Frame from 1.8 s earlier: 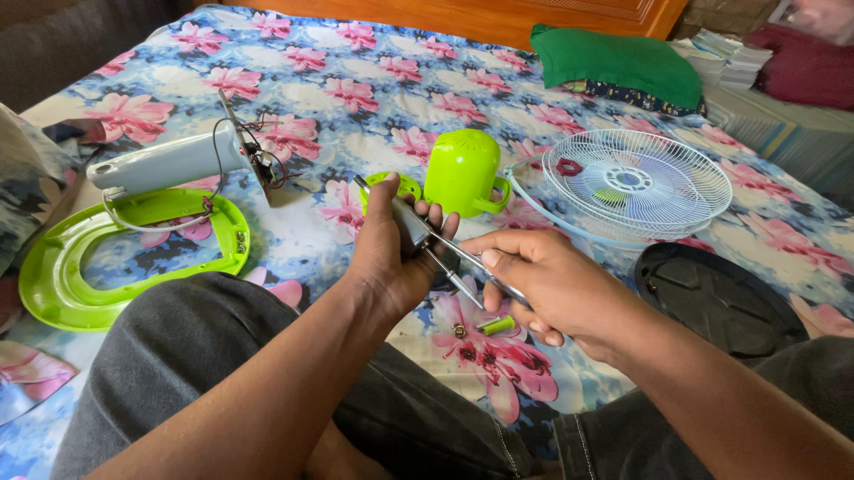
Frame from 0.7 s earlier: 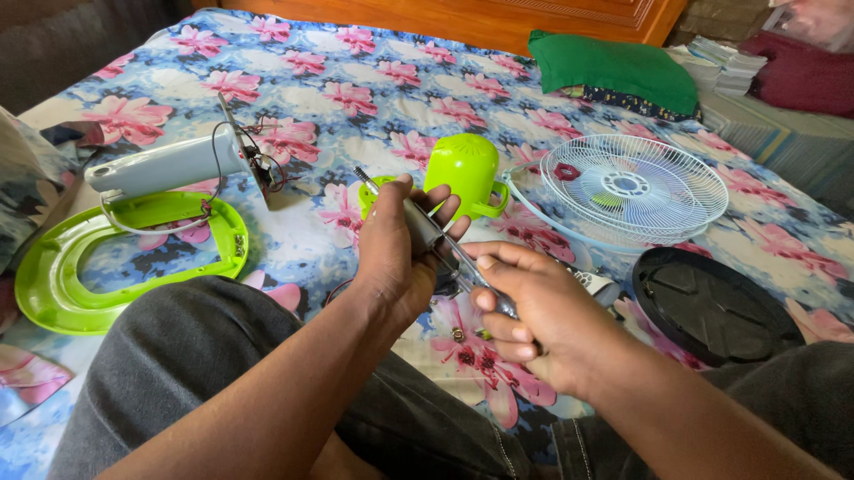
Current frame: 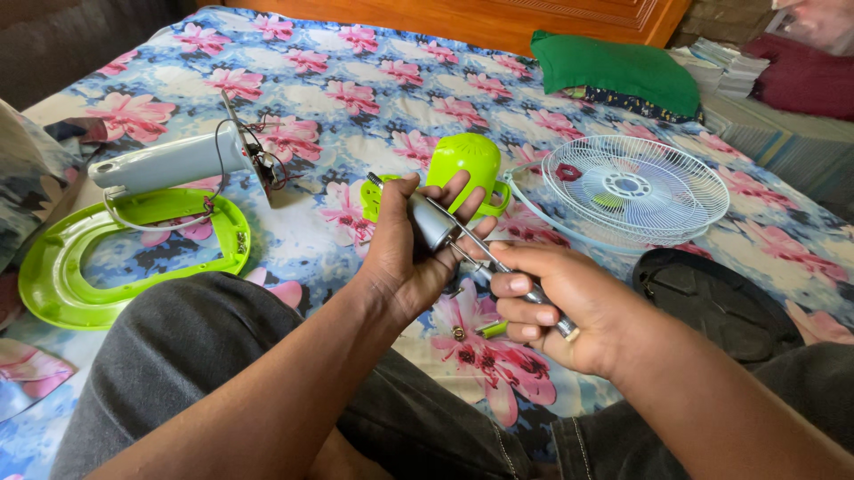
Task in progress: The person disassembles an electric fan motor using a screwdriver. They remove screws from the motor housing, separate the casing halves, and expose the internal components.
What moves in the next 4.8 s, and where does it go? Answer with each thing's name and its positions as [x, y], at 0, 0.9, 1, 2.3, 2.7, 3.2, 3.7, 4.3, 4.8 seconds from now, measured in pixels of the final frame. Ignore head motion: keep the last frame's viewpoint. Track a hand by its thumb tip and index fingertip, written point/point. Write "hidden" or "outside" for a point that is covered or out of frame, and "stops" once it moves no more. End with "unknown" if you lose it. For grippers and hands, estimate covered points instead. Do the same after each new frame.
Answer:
small metal fan motor with shaft and wires: [436, 229] [433, 257] [434, 258] [427, 255] [433, 262] [424, 249] [471, 255] [467, 279] [437, 255]
screwdriver: [507, 271] [492, 281] [487, 275] [484, 330] [504, 330] [500, 305] [498, 277] [509, 299] [480, 275]
gray cylindrical motor sleeve: [430, 221] [427, 245] [429, 246] [423, 241] [430, 248] [419, 236] [471, 247] [464, 266] [433, 249]
left hand: [412, 175]/[440, 189] [416, 204]/[437, 220] [420, 205]/[439, 222] [406, 191]/[434, 216] [419, 195]/[438, 224] [398, 191]/[425, 212] [466, 210]/[501, 243] [480, 223]/[501, 236] [429, 207]/[441, 209]
right hand: [500, 248]/[491, 256] [482, 283]/[481, 299] [485, 286]/[484, 294] [477, 297]/[468, 311] [479, 301]/[478, 315] [486, 284]/[472, 292] [464, 264]/[471, 286] [486, 254]/[480, 287] [485, 282]/[466, 258]

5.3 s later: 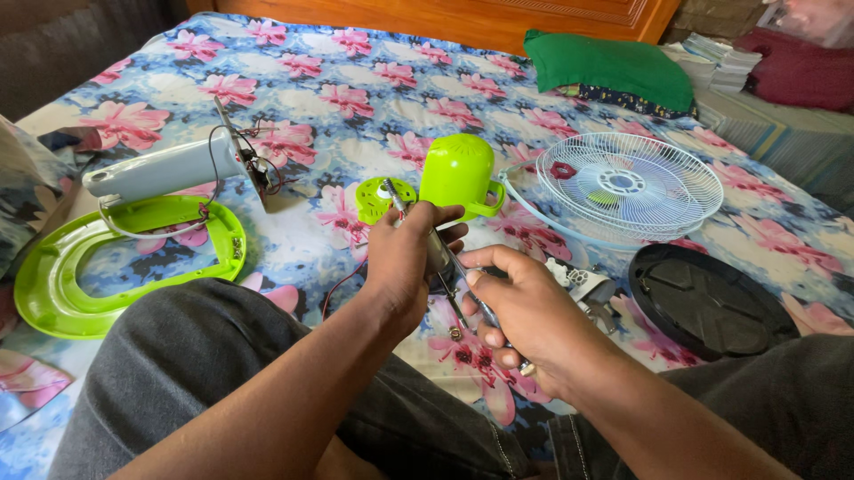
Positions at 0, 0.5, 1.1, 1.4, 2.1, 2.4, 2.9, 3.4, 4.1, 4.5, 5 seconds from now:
small metal fan motor with shaft and wires: [439, 257] [443, 264] [441, 276] [449, 276] [456, 300] [459, 302] [444, 268] [452, 281] [448, 264] [451, 255] [442, 249]
screwdriver: [484, 305] [502, 298] [539, 292] [532, 304] [548, 311] [554, 306] [549, 288] [507, 300] [510, 294] [515, 300] [515, 249]
gray cylindrical motor sleeve: [436, 251] [443, 259] [440, 267] [450, 268] [456, 292] [458, 291] [438, 258] [447, 268] [433, 264] [450, 270] [442, 265]
left hand: [433, 211]/[432, 204] [455, 219]/[466, 216] [456, 235]/[493, 235] [460, 234]/[475, 228] [482, 261]/[511, 264] [472, 260]/[483, 263] [433, 225]/[433, 233] [445, 227]/[484, 248] [437, 242]/[487, 260] [459, 252]/[494, 279] [462, 249]/[468, 268]
right hand: [468, 277]/[462, 270] [485, 273]/[473, 258] [518, 274]/[488, 269] [504, 276]/[484, 270] [522, 301]/[485, 283] [529, 296]/[488, 283] [504, 254]/[507, 279] [474, 259]/[473, 283] [481, 254]/[462, 274] [479, 244]/[472, 288] [478, 253]/[471, 245]

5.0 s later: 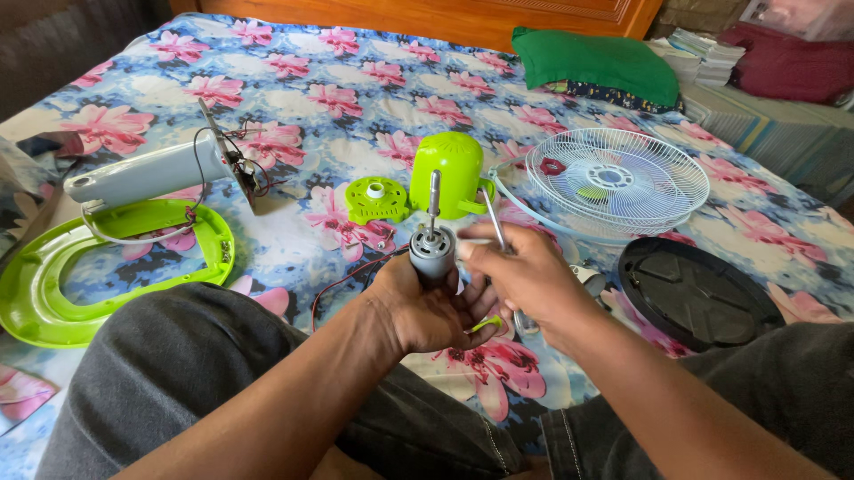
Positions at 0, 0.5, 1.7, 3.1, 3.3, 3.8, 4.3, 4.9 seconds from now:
small metal fan motor with shaft and wires: [431, 247] [474, 232] [483, 214] [480, 255] [478, 250] [445, 234] [444, 238] [434, 231]
screwdriver: [503, 245] [535, 244] [536, 213] [595, 185] [619, 184] [547, 201] [541, 206] [537, 211]
gray cylindrical motor sleeve: [431, 263] [477, 225] [478, 224] [564, 150] [588, 149] [512, 209] [499, 215] [487, 213]
left hand: [451, 247]/[457, 265] [450, 219]/[509, 283] [494, 264]/[457, 208] [484, 296]/[474, 248] [480, 286]/[463, 250] [478, 212]/[484, 225] [480, 210]/[487, 221] [471, 208]/[477, 222]
right hand: [466, 250]/[460, 242] [496, 224]/[491, 211] [476, 228]/[494, 217] [586, 156]/[563, 163] [600, 157]/[588, 148] [484, 242]/[504, 183] [480, 245]/[505, 207] [492, 231]/[496, 194]

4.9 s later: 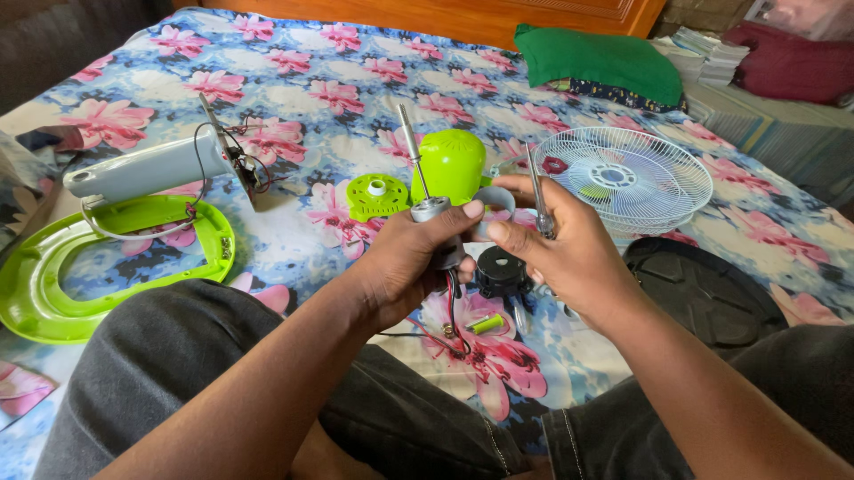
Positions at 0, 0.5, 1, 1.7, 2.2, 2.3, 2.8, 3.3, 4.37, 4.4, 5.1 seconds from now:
small metal fan motor with shaft and wires: [438, 229] [442, 233] [465, 231] [475, 244] [476, 247] [478, 246] [491, 250] [484, 239] [464, 254] [464, 255] [466, 242]
screwdriver: [542, 211] [544, 221] [588, 225] [555, 246] [552, 246] [555, 236] [644, 194] [609, 202] [533, 219] [532, 220] [544, 221]
gray cylindrical motor sleeve: [491, 212] [511, 220] [549, 188] [506, 222] [504, 224] [508, 218] [627, 154] [596, 178] [489, 225] [488, 227] [501, 207]
left hand: [475, 207]/[481, 220] [470, 203]/[472, 225] [476, 218]/[486, 227] [490, 241]/[498, 254] [491, 244]/[495, 257] [493, 235]/[499, 249] [501, 265]/[499, 235] [497, 268]/[492, 214] [454, 201]/[496, 220] stops
right hand: [497, 230]/[501, 192] [503, 215]/[502, 220] [573, 183]/[567, 195] [520, 226]/[515, 224] [519, 222]/[518, 223] [524, 215]/[520, 219] [658, 137]/[650, 161] [626, 150]/[593, 170] [483, 244]/[490, 209] [482, 246]/[490, 210] [507, 219]/[503, 192]

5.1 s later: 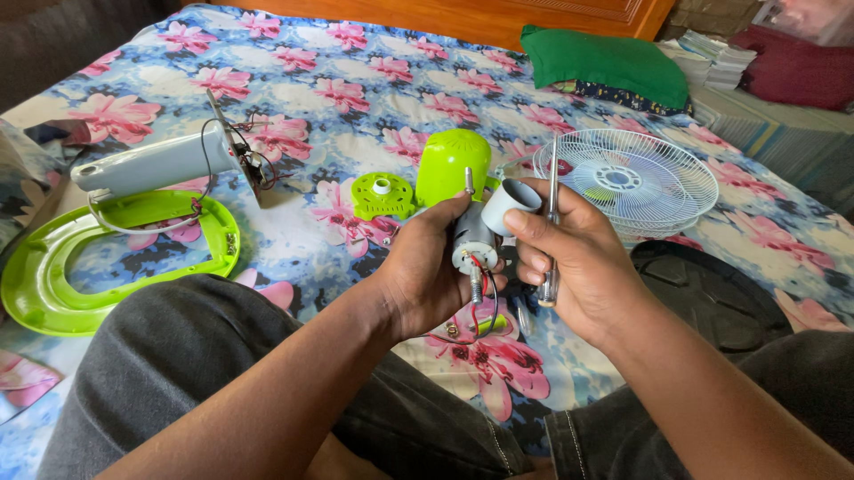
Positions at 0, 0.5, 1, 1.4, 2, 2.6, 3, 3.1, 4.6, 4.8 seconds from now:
small metal fan motor with shaft and wires: [474, 241] [471, 252] [474, 258] [472, 255] [468, 259] [471, 263] [465, 259] [466, 259] [461, 268] [462, 270]
screwdriver: [552, 221] [587, 204] [561, 220] [542, 234] [560, 229] [530, 225] [571, 212] [553, 223] [541, 255] [544, 255]
gray cylindrical motor sleeve: [510, 207] [538, 186] [513, 209] [508, 231] [530, 199] [494, 234] [535, 186] [508, 215] [509, 215] [505, 231]
left hand: [460, 193]/[503, 216] [447, 201]/[486, 224] [449, 200]/[496, 231] [445, 199]/[496, 230] [442, 191]/[491, 231] [446, 192]/[501, 231] [440, 189]/[488, 230] [440, 191]/[488, 229] [486, 222]/[491, 237] [483, 228]/[495, 238]
right hand: [516, 218]/[512, 192] [551, 197]/[547, 170] [513, 221]/[514, 192] [501, 240]/[504, 203] [553, 183]/[546, 201] [497, 244]/[495, 221] [547, 195]/[532, 187] [517, 225]/[509, 206] [534, 203]/[512, 243] [539, 211]/[526, 232]

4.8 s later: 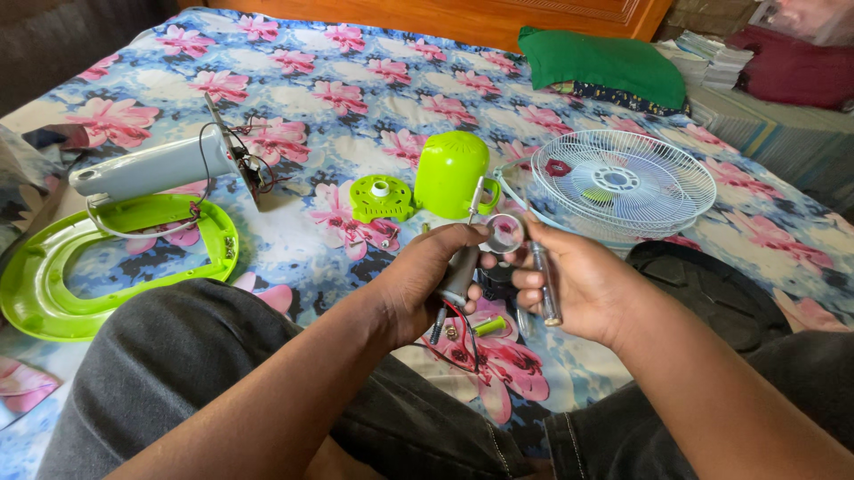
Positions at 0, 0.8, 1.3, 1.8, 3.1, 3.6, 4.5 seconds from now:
small metal fan motor with shaft and wires: [459, 273] [462, 284] [456, 302] [451, 314] [438, 287] [436, 286] [446, 261]
screwdriver: [540, 257] [522, 234] [513, 261] [502, 267] [509, 257] [468, 270] [547, 261]
gray cylindrical motor sleeve: [502, 233] [485, 246] [478, 261] [471, 274] [449, 260] [440, 267] [442, 242]
left hand: [479, 232]/[492, 240] [453, 210]/[504, 252] [457, 228]/[495, 270] [451, 230]/[478, 286] [443, 229]/[463, 261] [433, 250]/[452, 261] [420, 213]/[456, 236]
right hand: [535, 213]/[522, 235] [500, 238]/[495, 249] [492, 264]/[500, 289] [481, 281]/[495, 300] [469, 273]/[470, 248] [427, 320]/[445, 266] [521, 222]/[515, 243]

